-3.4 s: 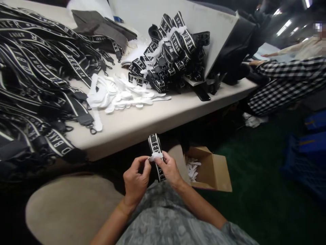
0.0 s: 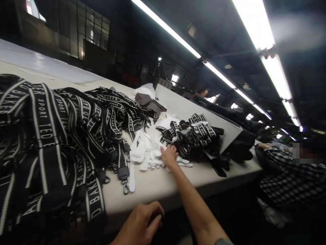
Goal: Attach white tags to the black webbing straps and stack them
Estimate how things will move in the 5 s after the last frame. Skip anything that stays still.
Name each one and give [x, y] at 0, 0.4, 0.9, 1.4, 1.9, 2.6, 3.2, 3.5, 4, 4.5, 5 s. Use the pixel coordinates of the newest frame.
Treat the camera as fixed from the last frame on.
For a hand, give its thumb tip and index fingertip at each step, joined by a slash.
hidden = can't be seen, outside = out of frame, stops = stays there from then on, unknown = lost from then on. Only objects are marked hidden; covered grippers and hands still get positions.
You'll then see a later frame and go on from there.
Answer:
small bunch of white tags: hidden [181, 162] [173, 155] [151, 142] [170, 131] [158, 147] [147, 150] [151, 150] [139, 155] [152, 151] [125, 140]
pile of white tags: [152, 153] [136, 147] [142, 149] stops
left hand: [160, 216]/[163, 222] [159, 203]/[159, 210] [159, 213]/[160, 220] [159, 212]/[162, 219] [148, 175]/[143, 160] [154, 158]/[150, 156] [145, 150]/[142, 154] [150, 159]/[152, 154] [143, 151]/[142, 153] [147, 158]/[144, 160] [130, 143]/[131, 153]
right hand: [161, 147]/[167, 147] [139, 139]/[139, 140] [174, 160]/[175, 159] [148, 145]/[150, 144] [162, 128]/[160, 129] [153, 134]/[154, 134] [148, 150]/[141, 147] [148, 147]/[143, 143] [143, 157]/[138, 150] [132, 170]/[129, 150] [152, 158]/[142, 155]

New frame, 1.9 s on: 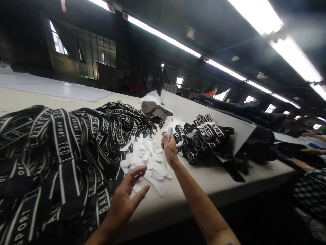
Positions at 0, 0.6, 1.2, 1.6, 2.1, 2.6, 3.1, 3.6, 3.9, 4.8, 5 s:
small bunch of white tags: [168, 138] [153, 156] [137, 162] [143, 161] [131, 168] [136, 165] [112, 156] [106, 157] [128, 182] [122, 191] [138, 177]
left hand: [150, 184]/[146, 168] [156, 166]/[153, 164] [145, 159]/[143, 162] [151, 168]/[155, 162] [143, 160]/[144, 162] [146, 167]/[145, 169] [129, 154]/[132, 163] [126, 156]/[129, 166] [139, 163]/[141, 177] [149, 168]/[149, 171] [151, 177]/[153, 182]
right hand: [163, 134]/[162, 135] [154, 141]/[155, 141] [148, 158]/[142, 156] [148, 156]/[144, 152] [143, 166]/[140, 159] [131, 181]/[127, 161] [152, 167]/[143, 164] [141, 183]/[138, 172] [150, 166]/[143, 164] [143, 181]/[136, 164] [147, 169]/[140, 158]

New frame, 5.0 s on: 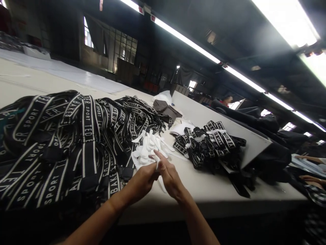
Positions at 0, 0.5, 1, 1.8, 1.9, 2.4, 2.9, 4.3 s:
small bunch of white tags: [157, 165] [164, 164] [156, 159] [147, 148] [147, 146] [148, 148] hidden hidden
pile of white tags: [150, 150] [150, 150] [150, 150] [150, 150] [150, 150] [157, 154] [151, 156] [158, 152]
left hand: [160, 170]/[161, 176] [163, 172]/[164, 177] [162, 164]/[159, 170] [153, 150]/[149, 155] [153, 148]/[151, 152] [148, 152]/[146, 142] [143, 149]/[147, 144] [194, 180]/[166, 97]
right hand: [159, 162]/[153, 151] [162, 167]/[162, 156] [163, 173]/[162, 159] [173, 157]/[173, 152] [174, 157]/[175, 154] [169, 143]/[170, 143] [158, 137]/[155, 136] unknown

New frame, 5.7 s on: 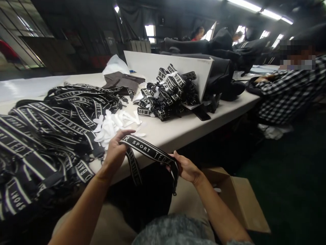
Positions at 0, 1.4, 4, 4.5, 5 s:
black lettered webbing strap: [148, 150] [142, 154] [130, 156] [162, 171] [146, 162]
right hand: [174, 152]/[164, 159] [161, 178]/[161, 175] [166, 167]/[170, 167] [171, 161]/[160, 143] [152, 168]/[148, 150]

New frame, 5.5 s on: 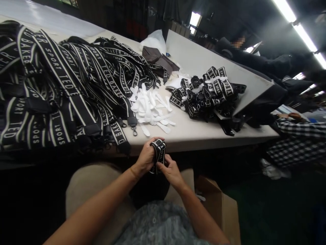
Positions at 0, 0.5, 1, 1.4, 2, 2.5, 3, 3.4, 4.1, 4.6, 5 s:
black lettered webbing strap: [158, 154] [158, 157] [172, 141] [141, 104] [134, 109] [163, 126] [168, 130] [164, 132] [166, 132] [161, 133] [159, 134]
white serrated tag: hidden hidden hidden [166, 116] [163, 115] [188, 118] [181, 136] [166, 136] [163, 127] [160, 123] [158, 124]
left hand: [163, 143]/[162, 139] [161, 136]/[162, 135] [172, 144]/[173, 141] [146, 103]/[143, 107] [137, 103]/[139, 104] [167, 126]/[168, 128] [170, 131]/[170, 138] [165, 133]/[164, 138] [162, 132]/[162, 133] [159, 123]/[159, 124] [157, 122]/[158, 124]
right hand: [156, 162]/[155, 157] [162, 159]/[159, 161] [165, 159]/[170, 146] [172, 119]/[169, 118] [167, 115]/[167, 114] [178, 120]/[179, 122] [172, 132]/[169, 132] [164, 141]/[164, 135] [165, 127]/[163, 128] [162, 125]/[161, 126] [159, 123]/[159, 128]

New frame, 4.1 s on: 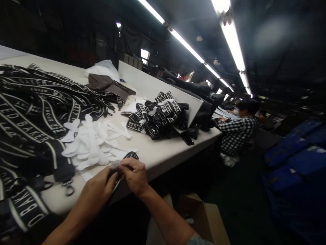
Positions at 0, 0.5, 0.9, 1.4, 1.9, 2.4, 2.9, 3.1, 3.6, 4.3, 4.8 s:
black lettered webbing strap: [122, 170] [114, 174] [113, 177] [117, 175] [115, 177] [115, 178] [120, 173] [121, 177] [126, 174] [116, 173] [121, 169]
white serrated tag: [116, 165] [112, 162] [110, 163] [114, 165] [116, 166] [115, 169] [117, 172] [118, 174] [123, 172] [115, 172] [121, 169]
left hand: [116, 172]/[118, 173] [109, 163]/[111, 163] [107, 163]/[110, 164] [111, 165]/[114, 167] [113, 168]/[116, 168] [109, 167]/[110, 171] [112, 169]/[112, 172] [112, 167]/[113, 172] [121, 174]/[122, 179] [113, 166]/[108, 174] [118, 169]/[116, 169]
right hand: [118, 166]/[117, 167] [114, 163]/[114, 165] [110, 163]/[112, 168] [116, 162]/[117, 165] [116, 164]/[115, 167] [121, 163]/[119, 169] [121, 168]/[122, 178] [125, 169]/[126, 179] [125, 169]/[126, 179] [122, 168]/[122, 178] [126, 165]/[119, 169]

